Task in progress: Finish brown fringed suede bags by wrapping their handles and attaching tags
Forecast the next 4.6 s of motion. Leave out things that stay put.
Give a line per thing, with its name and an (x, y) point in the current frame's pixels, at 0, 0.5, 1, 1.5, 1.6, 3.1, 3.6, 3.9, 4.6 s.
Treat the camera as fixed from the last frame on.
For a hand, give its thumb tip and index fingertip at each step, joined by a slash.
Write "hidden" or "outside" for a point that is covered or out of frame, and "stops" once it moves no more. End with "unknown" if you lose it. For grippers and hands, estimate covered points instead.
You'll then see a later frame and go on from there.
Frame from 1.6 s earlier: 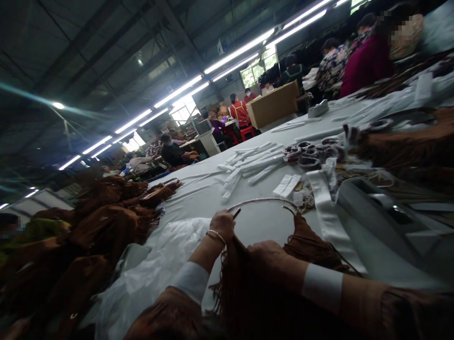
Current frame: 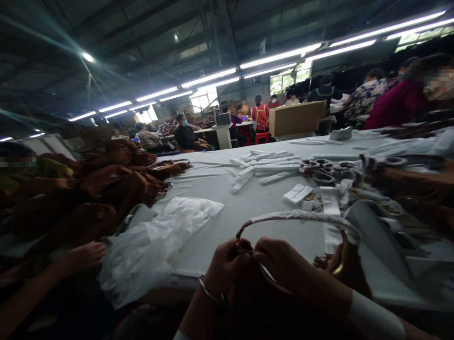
brown fringed suede bag: (284, 310) (289, 301) (279, 292) (278, 291) (289, 287) hidden (280, 245) (278, 268) (278, 268)
small white wrapping strip: hidden hidden hidden hidden hidden hidden hidden (288, 191) (268, 243)
left hand: (251, 256)/(251, 248) (248, 241)/(248, 242) (241, 241)/(237, 234) (244, 216)/(241, 221) (241, 219)/(238, 225) unknown
right hand: (257, 253)/(261, 261) (260, 246)/(256, 227) (304, 217)/(301, 220) (286, 210)/(283, 214) (285, 213)/(284, 218) (315, 191)/(312, 194) (313, 177)/(308, 177) (291, 185)/(287, 186) (264, 236)/(258, 230)

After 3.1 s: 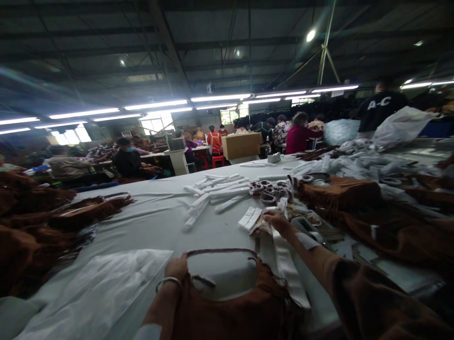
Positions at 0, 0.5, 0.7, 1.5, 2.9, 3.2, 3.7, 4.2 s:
brown fringed suede bag: hidden (232, 319) outside outside (200, 339) (202, 336) (198, 339) outside
small white wrapping strip: hidden hidden (236, 232) (213, 333) (181, 271) (178, 274) (180, 266) (173, 265)
right hand: (263, 219)/(261, 222) (257, 209)/(254, 208) (237, 226)/(235, 225) (206, 325)/(201, 309) (189, 268)/(190, 276) (180, 276)/(180, 282) (197, 273)/(194, 273) (180, 258)/(182, 254)

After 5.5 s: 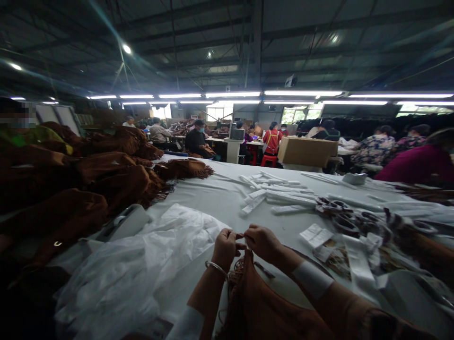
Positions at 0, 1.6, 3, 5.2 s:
brown fringed suede bag: (270, 307) (275, 321) (360, 323) outside
right hand: (248, 237)/(247, 245) (295, 256)/(293, 242) (338, 288)/(326, 274) (362, 291)/(351, 282)

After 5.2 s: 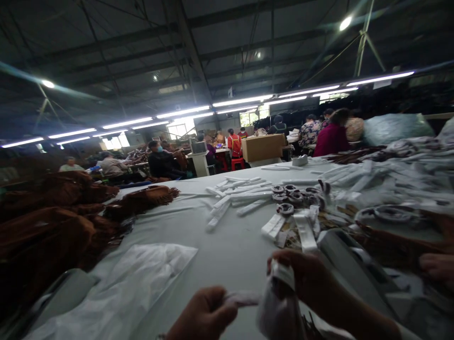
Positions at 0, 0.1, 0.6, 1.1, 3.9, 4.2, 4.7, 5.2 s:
brown fringed suede bag: (302, 331) outside outside outside hidden (270, 321) (260, 338) (259, 337)
coiled brown strap in white wrapping: (279, 302) outside outside outside hidden (247, 246) (243, 250) (242, 252)
flat metal blade tool: hidden hidden hidden hidden (386, 243) (283, 260) (264, 263) (250, 251)
left hand: (238, 306)/(225, 318) (243, 292)/(228, 308) outside/(237, 339) outside unknown
right hand: (269, 280)/(267, 273) outside/(271, 336) (251, 334)/outside outside (435, 266)/(423, 273) (315, 283)/(315, 289) (265, 252)/(267, 259) (249, 247)/(251, 256)

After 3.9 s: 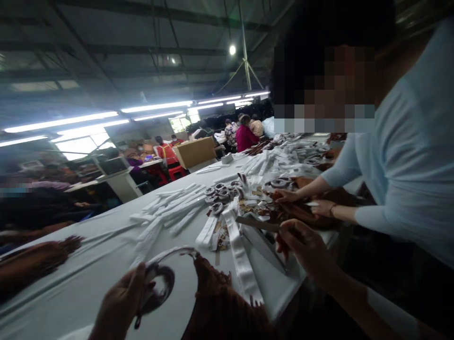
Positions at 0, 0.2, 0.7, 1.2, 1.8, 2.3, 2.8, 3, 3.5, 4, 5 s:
coiled brown strap in white wrapping: hidden (144, 300) (141, 309) (140, 312) (139, 311) (143, 314) (132, 331) (130, 337) outside outside outside
flat metal blade tool: (260, 225) (178, 297) (155, 320) (141, 310) (144, 317) (134, 319) (124, 304) (122, 307) hidden hidden (125, 327)
right hand: (280, 232)/(279, 238) (204, 308)/(212, 309) (150, 307)/(164, 306) (132, 311)/(148, 313) (137, 327)/(149, 329) (125, 334)/(138, 322) (123, 337)/(142, 330) outside/(132, 329) (138, 310)/(134, 328) (139, 320)/(134, 319) (124, 325)/(133, 326)

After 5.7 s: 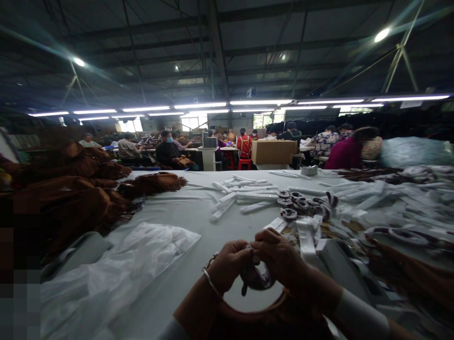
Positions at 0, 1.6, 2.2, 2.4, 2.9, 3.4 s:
brown fringed suede bag: (273, 321) (316, 312) (283, 335) (271, 337) (268, 333) (266, 339)
coiled brown strap in white wrapping: (258, 271) (267, 258) stops
left hand: (258, 250)/(258, 259) (271, 250)/(264, 250) (268, 257)/(268, 258) (269, 258)/(267, 260) (263, 262)/(267, 259) (261, 263)/(267, 258)
right hand: (256, 251)/(251, 253) (435, 307)/(437, 322) (292, 270)/(291, 282) (265, 253)/(264, 262) (266, 253)/(272, 268) (269, 259)/(272, 270)

